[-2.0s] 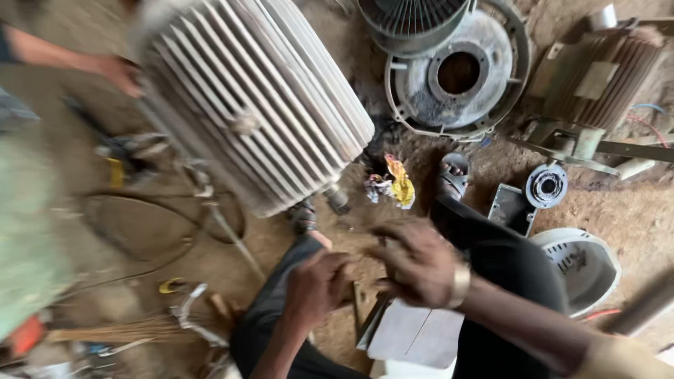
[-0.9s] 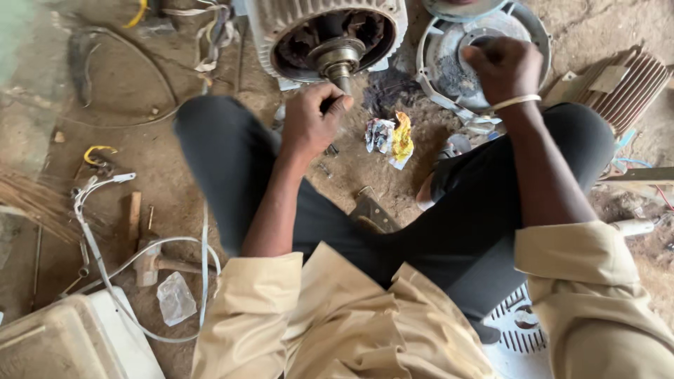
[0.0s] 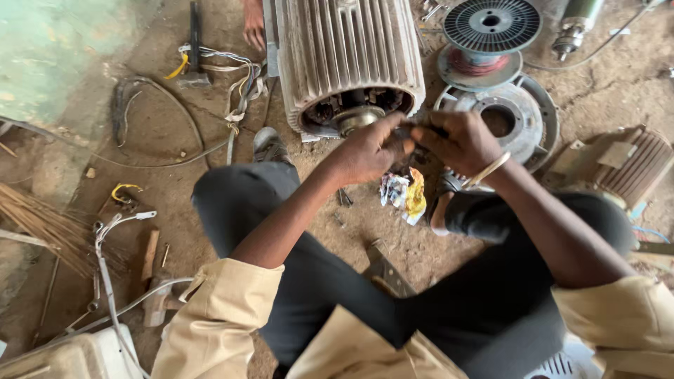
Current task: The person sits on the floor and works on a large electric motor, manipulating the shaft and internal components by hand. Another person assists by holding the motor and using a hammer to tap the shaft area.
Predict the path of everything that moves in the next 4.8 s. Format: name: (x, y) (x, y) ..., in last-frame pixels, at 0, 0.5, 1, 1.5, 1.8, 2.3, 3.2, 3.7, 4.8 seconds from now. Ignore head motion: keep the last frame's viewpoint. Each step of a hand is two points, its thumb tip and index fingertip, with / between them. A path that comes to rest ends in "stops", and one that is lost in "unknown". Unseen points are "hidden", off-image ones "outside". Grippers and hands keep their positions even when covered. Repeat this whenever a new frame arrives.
thin copper wire: (409, 126) (386, 140) (351, 153) (327, 134) (376, 85) (383, 73) (385, 110) (303, 110) (298, 103)
left hand: (408, 147)/(408, 133) (373, 143)/(360, 156) (357, 135)/(332, 140) (313, 108)/(299, 112) (331, 90)/(313, 99) (323, 77)/(304, 100) (359, 107)/(363, 117) (348, 105)/(348, 112) (356, 109)/(355, 108)
right hand: (418, 135)/(429, 135) (399, 139)/(401, 137) (370, 168)/(360, 163) (366, 160)/(351, 152) (434, 78)/(425, 82) (523, 54)/(514, 52) (412, 112)/(410, 113) (374, 141)/(366, 142) (377, 166)/(377, 158)

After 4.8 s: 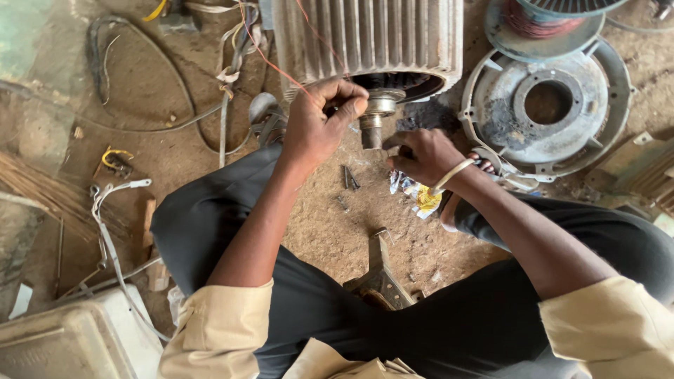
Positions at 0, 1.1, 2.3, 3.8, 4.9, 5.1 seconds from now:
thin copper wire: (295, 82) (454, 109) (356, 107) (434, 104) (439, 106) (438, 115)
left hand: (365, 102)/(364, 100) (350, 142)/(350, 127) (355, 115)/(341, 120) (351, 94)/(340, 81) (347, 93)/(345, 83) (345, 87)/(346, 69)
right hand: (388, 160)/(390, 147) (434, 93)/(443, 89) (359, 100)/(363, 104) (377, 80)/(375, 81) (382, 84)/(379, 86) (383, 83)/(379, 84)

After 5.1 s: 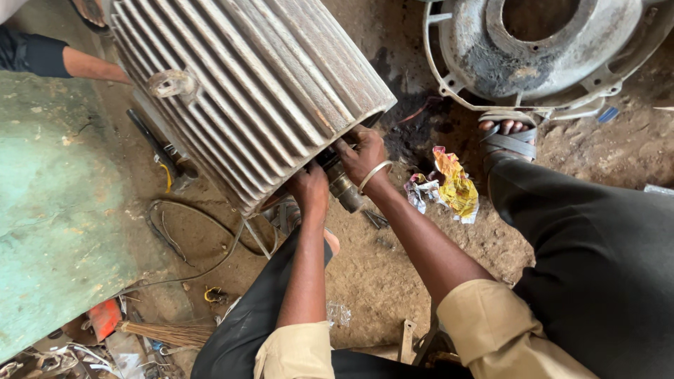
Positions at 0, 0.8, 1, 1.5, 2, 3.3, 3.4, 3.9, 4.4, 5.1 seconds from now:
thin copper wire: (414, 114) (415, 115) (417, 109) (412, 111) (413, 104) (386, 117) (380, 122) (372, 94) (387, 182) hidden
left hand: (312, 152)/(300, 139) (318, 150)/(297, 146) (316, 155)/(312, 148) (333, 175)/(333, 172) (342, 175)/(345, 168) (426, 243)/(427, 244) (433, 239)/(435, 237) (448, 207)/(448, 196) (443, 220)/(422, 191) (335, 236)/(334, 228)
right hand: (332, 136)/(332, 137) (331, 137)/(334, 139) (336, 139)/(341, 140) (336, 136)/(341, 135) (334, 138)/(348, 138) (405, 71)/(398, 70) (389, 78)/(382, 72) (382, 29)/(377, 29) (319, 123)/(322, 121) (365, 197)/(341, 171)

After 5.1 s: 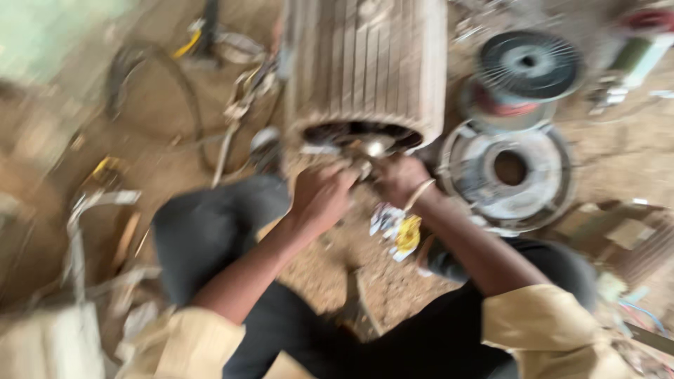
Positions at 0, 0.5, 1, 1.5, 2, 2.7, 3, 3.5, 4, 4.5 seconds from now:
left hand: (347, 184)/(353, 178) (316, 179)/(309, 171) (301, 169)/(293, 173) (373, 241)/(368, 244) (389, 250)/(386, 253) (400, 247)/(393, 241) (401, 247)/(401, 237) (404, 252)/(409, 228) (404, 247)/(408, 228) (406, 245)/(411, 229)
right hand: (366, 184)/(366, 156) (339, 170)/(342, 166) (352, 171)/(344, 161) (372, 130)/(368, 126) (381, 133)/(379, 126) (380, 124)/(382, 113) (382, 123)/(383, 111) (386, 125)/(388, 117) (388, 122)/(393, 114) (388, 119)/(393, 113)

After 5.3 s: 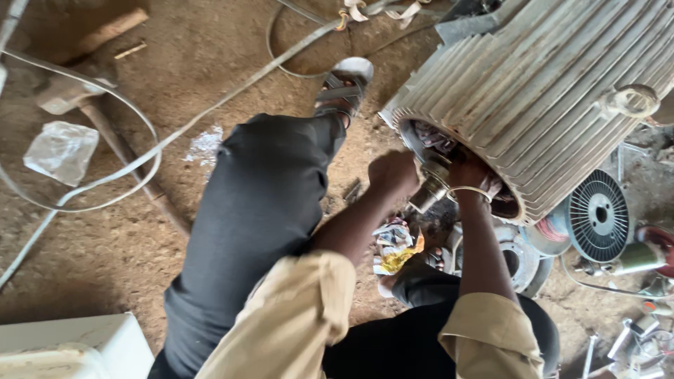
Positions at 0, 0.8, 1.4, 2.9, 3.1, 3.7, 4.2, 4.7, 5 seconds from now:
left hand: (411, 178)/(408, 168) (422, 173)/(413, 165) (386, 206)/(384, 200) (367, 195)/(362, 179) (366, 196)/(361, 186) (414, 175)/(411, 182) (372, 191)/(363, 185) (382, 199)/(373, 201) (405, 199)/(397, 206)
right hand: (453, 147)/(459, 134) (456, 174)/(470, 156) (448, 222)/(477, 205) (465, 198)/(465, 187) (469, 202)/(465, 189) (470, 206)/(460, 196) (469, 208)/(462, 197) (467, 213)/(458, 202) (462, 210)/(452, 200)

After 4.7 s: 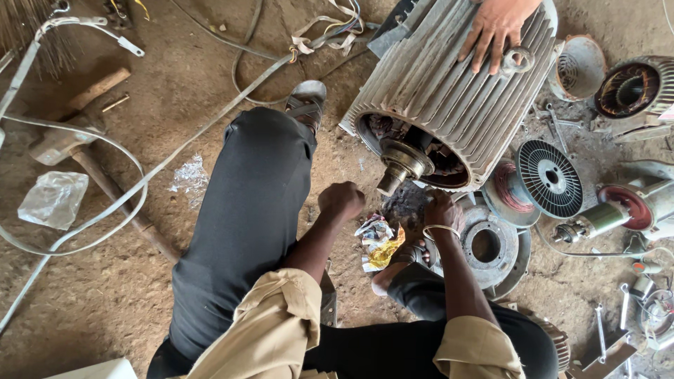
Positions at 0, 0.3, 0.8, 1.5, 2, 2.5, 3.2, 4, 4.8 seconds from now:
thin copper wire: hidden hidden (383, 195) hidden hidden (406, 184) (393, 192) (375, 179) (368, 187)
left hand: (358, 201)/(351, 204) (377, 193)/(372, 201) (370, 184)/(362, 199) (361, 199)/(353, 197) (362, 171)/(340, 157) (373, 153)/(368, 154) (376, 147)/(367, 150) (348, 175)/(345, 170) (338, 191)/(336, 185)
right hand: (436, 197)/(427, 191) (430, 195)/(421, 189) (440, 194)/(430, 190) (427, 203)/(420, 198) (442, 202)/(432, 199) (424, 210)/(415, 202) (413, 217)/(399, 216) (399, 212)/(398, 218) (383, 244)/(386, 243)

